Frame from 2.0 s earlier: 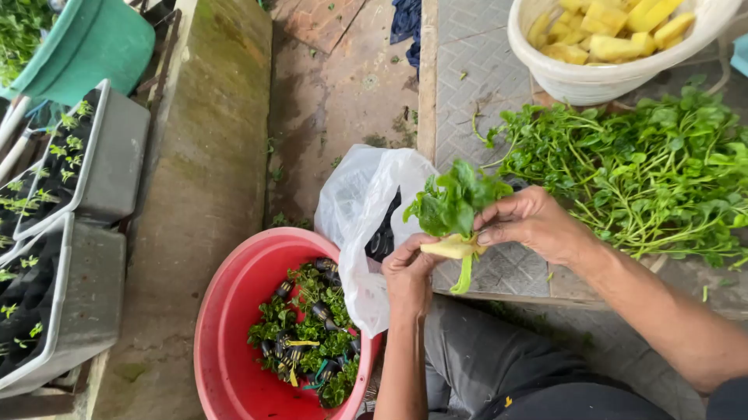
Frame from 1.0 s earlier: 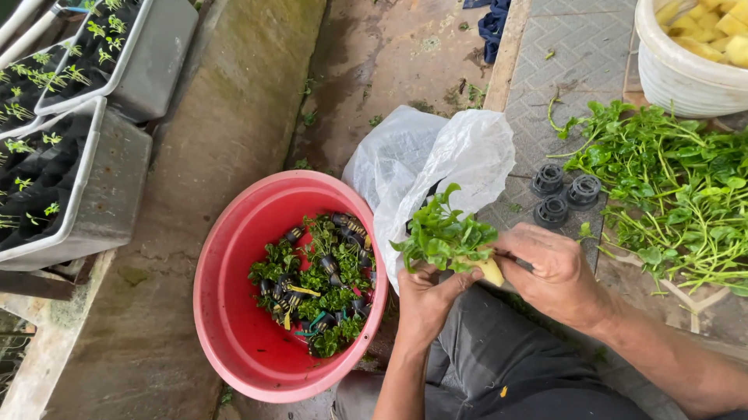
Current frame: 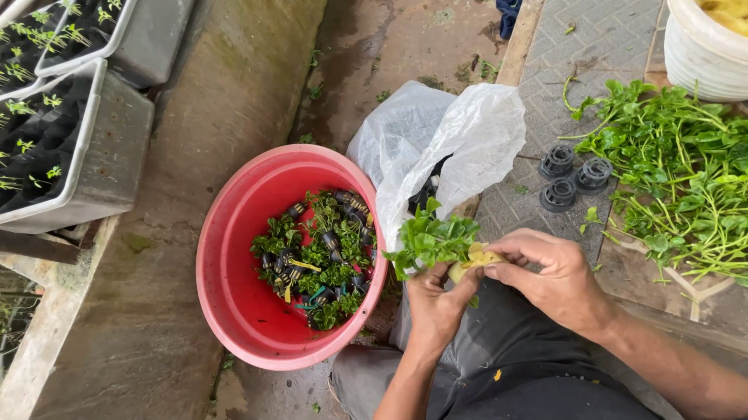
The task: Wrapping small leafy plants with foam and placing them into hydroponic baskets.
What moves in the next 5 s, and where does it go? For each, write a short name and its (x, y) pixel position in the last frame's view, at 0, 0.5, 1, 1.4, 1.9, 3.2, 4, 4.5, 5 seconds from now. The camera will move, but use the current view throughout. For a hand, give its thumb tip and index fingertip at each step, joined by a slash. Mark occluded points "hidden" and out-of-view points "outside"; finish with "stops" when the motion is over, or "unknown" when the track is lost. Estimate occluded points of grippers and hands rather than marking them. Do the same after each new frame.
leafy green plant bunch: (434, 241) (448, 250) (451, 250) (449, 239) (474, 246) (663, 177) (558, 220) (540, 227) (540, 228)
yellow foam strip: (475, 259) (487, 271) (477, 277) (474, 273) hidden (617, 215) hidden hidden hidden
black plastic net pot: (557, 195) (557, 195) (557, 195) (557, 195) (557, 195) (557, 195) (520, 247) (524, 243) (529, 239)
left hand: (477, 271)/(475, 258) (489, 283)/(489, 268) (483, 286)/(480, 268) (466, 288)/(462, 263) (482, 266)/(466, 243) (548, 213)/(530, 189) (491, 233)/(508, 223) (499, 229)/(516, 227) (497, 227)/(507, 230)
right hand: (493, 271)/(490, 253) (502, 279)/(496, 276) (501, 272)/(495, 269) (496, 277)/(489, 266) (500, 257)/(496, 245) (639, 222)/(643, 211) (583, 251)/(580, 234) (565, 254)/(569, 241) (572, 257)/(574, 235)

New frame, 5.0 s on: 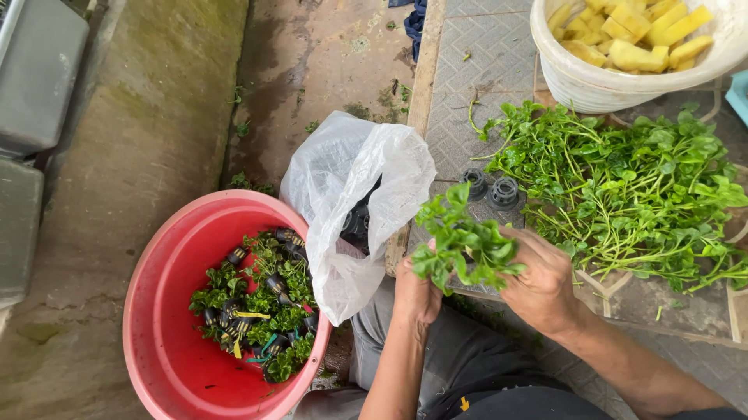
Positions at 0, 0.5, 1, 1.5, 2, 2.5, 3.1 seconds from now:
leafy green plant bunch: (465, 240) (534, 187) (533, 214) (533, 214) (527, 231) (519, 232) (489, 248)
black plastic net pot: (447, 258) (448, 255) (421, 269) (444, 262) (436, 269) (438, 266) (415, 274)
left hand: (431, 242)/(441, 243) (467, 268)/(449, 254) (443, 273)/(433, 265) (423, 270)/(425, 254) (449, 282)/(440, 256) (446, 279)/(439, 256) (431, 288)/(419, 264)
right hand: (498, 265)/(495, 245) (525, 237)/(523, 223) (519, 248)/(519, 231) (520, 251)/(521, 230) (527, 256)/(516, 228) (505, 260)/(508, 234) (476, 264)/(474, 245)

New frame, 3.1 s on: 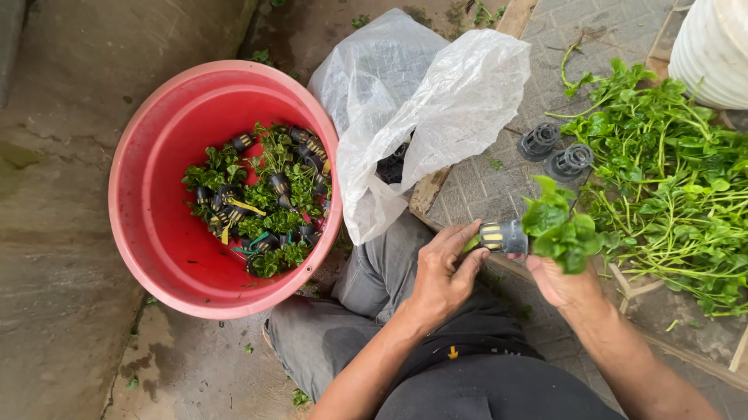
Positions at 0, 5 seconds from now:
left hand: (485, 251)/(479, 221) (428, 249)/(415, 244)

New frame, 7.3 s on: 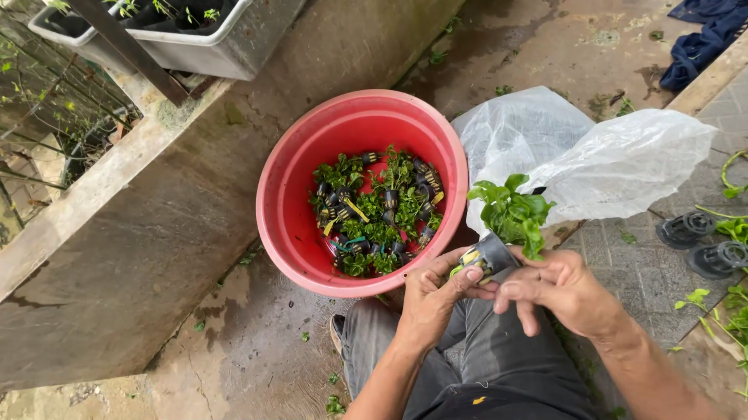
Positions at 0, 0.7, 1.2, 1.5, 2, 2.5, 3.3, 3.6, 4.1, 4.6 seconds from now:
leafy green plant bunch: (512, 212) (556, 206) (487, 267) (481, 259) (329, 175) stops
black plastic net pot: (490, 259) (519, 243) (480, 299) (440, 282) hidden hidden hidden hidden hidden hidden
black plastic net pot: (390, 201) (390, 201) (390, 201) (390, 201) (390, 201) (390, 201) (390, 201) (397, 177) (413, 140) (468, 89)
pale green leafy seedling with foam: hidden hidden hidden hidden hidden (401, 168) (401, 168) (401, 168) (410, 139) (471, 171)
translucent white plastic bag: (579, 161) (579, 161) (579, 161) (579, 161) (579, 161) (560, 194) (553, 195) stops
left hand: (475, 269)/(480, 248) (464, 275)/(472, 262) (480, 318)/(466, 276) (437, 297)/(434, 268) (470, 233)/(460, 201) (521, 278)/(516, 245) (411, 245)/(405, 236) (392, 201)/(385, 195) (401, 193)/(386, 187) (450, 237)/(441, 219)
right hand: (517, 284)/(499, 258) (539, 261)/(534, 242) (502, 321)/(490, 296) (492, 337)/(472, 293) (616, 324)/(613, 306) (656, 266)/(682, 248) (599, 259)/(602, 252) (593, 292)/(598, 279) (582, 308)/(599, 300) (585, 273)/(592, 269)

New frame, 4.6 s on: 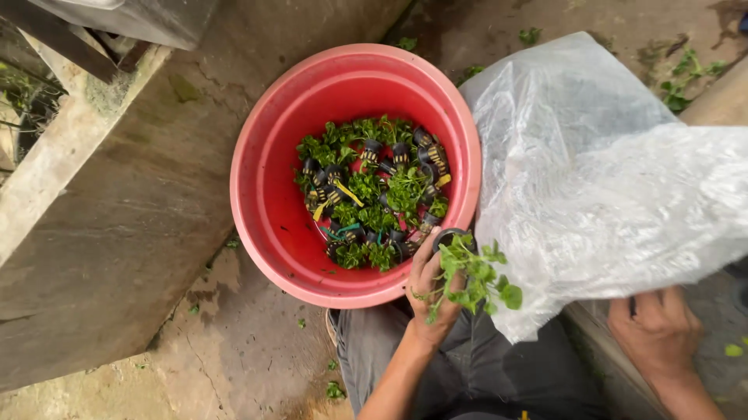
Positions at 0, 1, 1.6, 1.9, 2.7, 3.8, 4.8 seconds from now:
black plastic net pot: (451, 245) (546, 368) outside (732, 146) (673, 276) (573, 296) (729, 303)
pale green leafy seedling with foam: (472, 278) hidden hidden outside outside outside hidden
left hand: (456, 258)/(445, 239) (605, 370)/(591, 328) outside (744, 132)/(746, 115) (697, 304)/(712, 238) (573, 344)/(584, 257) (731, 337)/(734, 313)
right hand: (625, 287)/(635, 283) (609, 295)/(617, 283) (628, 295)/(637, 287) (643, 294)/(652, 287) (717, 295)/(731, 270) outside outside

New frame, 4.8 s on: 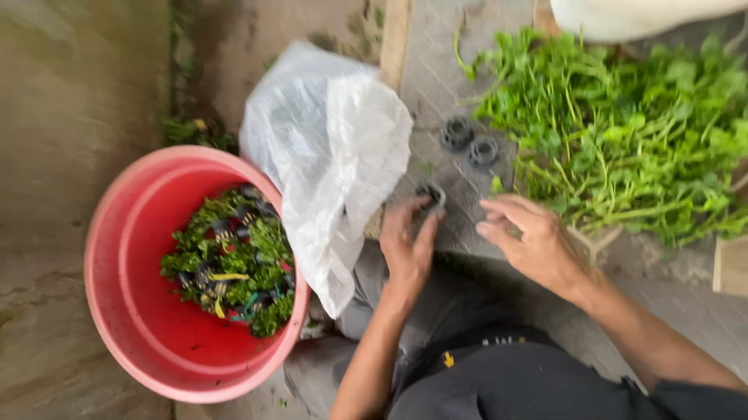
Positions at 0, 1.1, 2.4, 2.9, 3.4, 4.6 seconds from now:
black plastic net pot: (430, 197) (418, 165) stops
translucent white plastic bag: (325, 157) (271, 169) (289, 188) stops
left hand: (435, 221)/(426, 206) (276, 165)/(248, 153) (369, 276)/(367, 257) (396, 282)/(396, 264) (406, 271)/(408, 252) (388, 253)/(386, 232)
right hand: (483, 234)/(483, 207) (542, 147)/(548, 156) unknown

